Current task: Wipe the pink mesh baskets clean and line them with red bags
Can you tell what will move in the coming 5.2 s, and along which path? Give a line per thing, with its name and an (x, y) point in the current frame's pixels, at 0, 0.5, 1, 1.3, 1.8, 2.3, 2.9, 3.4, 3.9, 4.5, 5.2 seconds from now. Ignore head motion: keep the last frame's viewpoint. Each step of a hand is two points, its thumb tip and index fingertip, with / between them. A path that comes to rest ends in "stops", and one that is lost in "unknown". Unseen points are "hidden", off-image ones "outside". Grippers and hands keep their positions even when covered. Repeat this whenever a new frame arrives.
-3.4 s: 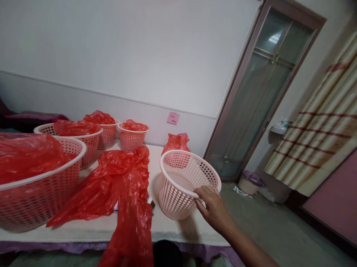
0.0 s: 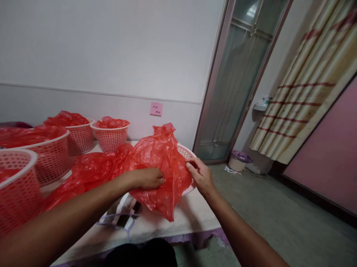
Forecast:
small pink mesh basket: (166, 182) (169, 181) (164, 181) (160, 180) (159, 185) (157, 185) (158, 183) (147, 189) (147, 192) (151, 188) (148, 192)
red plastic bag: (158, 172) (159, 172) (158, 170) (156, 165) (154, 163) (155, 164) (152, 172) (144, 187) (143, 202) (150, 213) (148, 198)
left hand: (169, 182)/(161, 186) (166, 223)/(161, 199) (171, 207)/(174, 204) (168, 196)/(171, 195) (170, 189)/(168, 186) (171, 193)/(167, 191) (167, 214)/(164, 209) (157, 256)/(155, 236) (151, 153)/(150, 138) unknown
right hand: (187, 164)/(185, 164) (186, 169)/(183, 173) (187, 171)/(184, 177) (183, 165)/(182, 173) (181, 162)/(179, 168) (182, 160)/(180, 163) (191, 168)/(188, 157) (189, 170)/(186, 162) stops

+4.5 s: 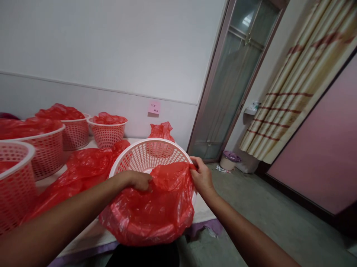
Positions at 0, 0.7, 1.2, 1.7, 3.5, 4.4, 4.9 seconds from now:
small pink mesh basket: (152, 182) (150, 185) (154, 189) (158, 195) (153, 190) (155, 188) (161, 189)
red plastic bag: (152, 204) (149, 190) (151, 194) (158, 198) (159, 191) (159, 188) (167, 189)
right hand: (190, 167)/(187, 159) (190, 165)/(186, 157) (187, 159)/(188, 157) (190, 152)/(191, 156) (188, 162)/(189, 159) (197, 164)/(197, 166) (193, 165)/(190, 163)

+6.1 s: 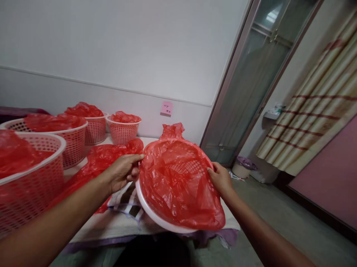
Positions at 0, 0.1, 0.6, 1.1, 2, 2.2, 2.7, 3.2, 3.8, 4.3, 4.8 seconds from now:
small pink mesh basket: (177, 185) (177, 185) (177, 185) (172, 176) (173, 175) (174, 175) (172, 174) (172, 179) (171, 178) (166, 184) (162, 189)
red plastic bag: (180, 184) (179, 183) (177, 182) (176, 169) (175, 168) (175, 167) (172, 164) (173, 162) (171, 172) (166, 182) (163, 189)
left hand: (144, 155)/(142, 160) (141, 156)/(138, 160) (138, 171)/(133, 174) (136, 164)/(138, 170) (149, 179)/(151, 176) (153, 183)/(152, 181) (166, 182)/(164, 184) (163, 187)/(158, 188) (149, 188)/(145, 186) (169, 179)/(170, 178) unknown
right hand: (208, 168)/(206, 166) (209, 168)/(205, 166) (208, 168)/(205, 166) (205, 166)/(203, 166) (203, 163)/(204, 165) (203, 162)/(204, 164) (200, 159)/(200, 162) (209, 166)/(209, 163) (200, 198)/(194, 192) (196, 218)/(187, 210) (192, 220)/(189, 225)

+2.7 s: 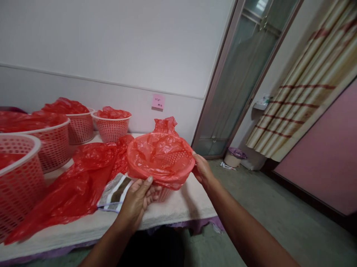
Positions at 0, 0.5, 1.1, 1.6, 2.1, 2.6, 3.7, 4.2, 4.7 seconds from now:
small pink mesh basket: (161, 169) (162, 174) (160, 174) (154, 180) (150, 186) (149, 186) (165, 171) (169, 168) (180, 152)
red plastic bag: (161, 159) (162, 157) (160, 168) (154, 179) (152, 186) (150, 185) (166, 154) (172, 152) (184, 141)
left hand: (154, 179)/(152, 180) (152, 183)/(147, 185) (133, 186)/(130, 185) (157, 175)/(158, 174) unknown
right hand: (190, 152)/(190, 155) (199, 158)/(199, 156) (189, 192)/(182, 186) (184, 212)/(175, 205) (181, 213)/(178, 220) (181, 215)/(174, 216) (189, 176)/(184, 167) (191, 170)/(190, 172) (193, 155)/(194, 157)

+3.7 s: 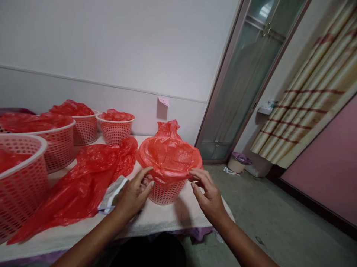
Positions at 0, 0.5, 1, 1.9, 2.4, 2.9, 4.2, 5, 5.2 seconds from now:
small pink mesh basket: (168, 175) (172, 172) (183, 156) (172, 147) (172, 143) stops
red plastic bag: (169, 158) (175, 155) (187, 145) (173, 135) (174, 132) stops
left hand: (153, 181)/(153, 168) (139, 206)/(141, 195) (137, 210)/(143, 204) (138, 210)/(144, 205) (138, 210)/(144, 206) (138, 211)/(144, 206) (139, 208)/(144, 204) (136, 212)/(143, 207) (138, 213)/(143, 208)
right hand: (193, 181)/(188, 172) (194, 175)/(193, 176) (196, 159)/(197, 161) (179, 142)/(179, 141) (179, 140)/(179, 139) (177, 138)/(178, 137) (173, 157)/(173, 153) (161, 198)/(156, 193) (161, 198)/(156, 193)

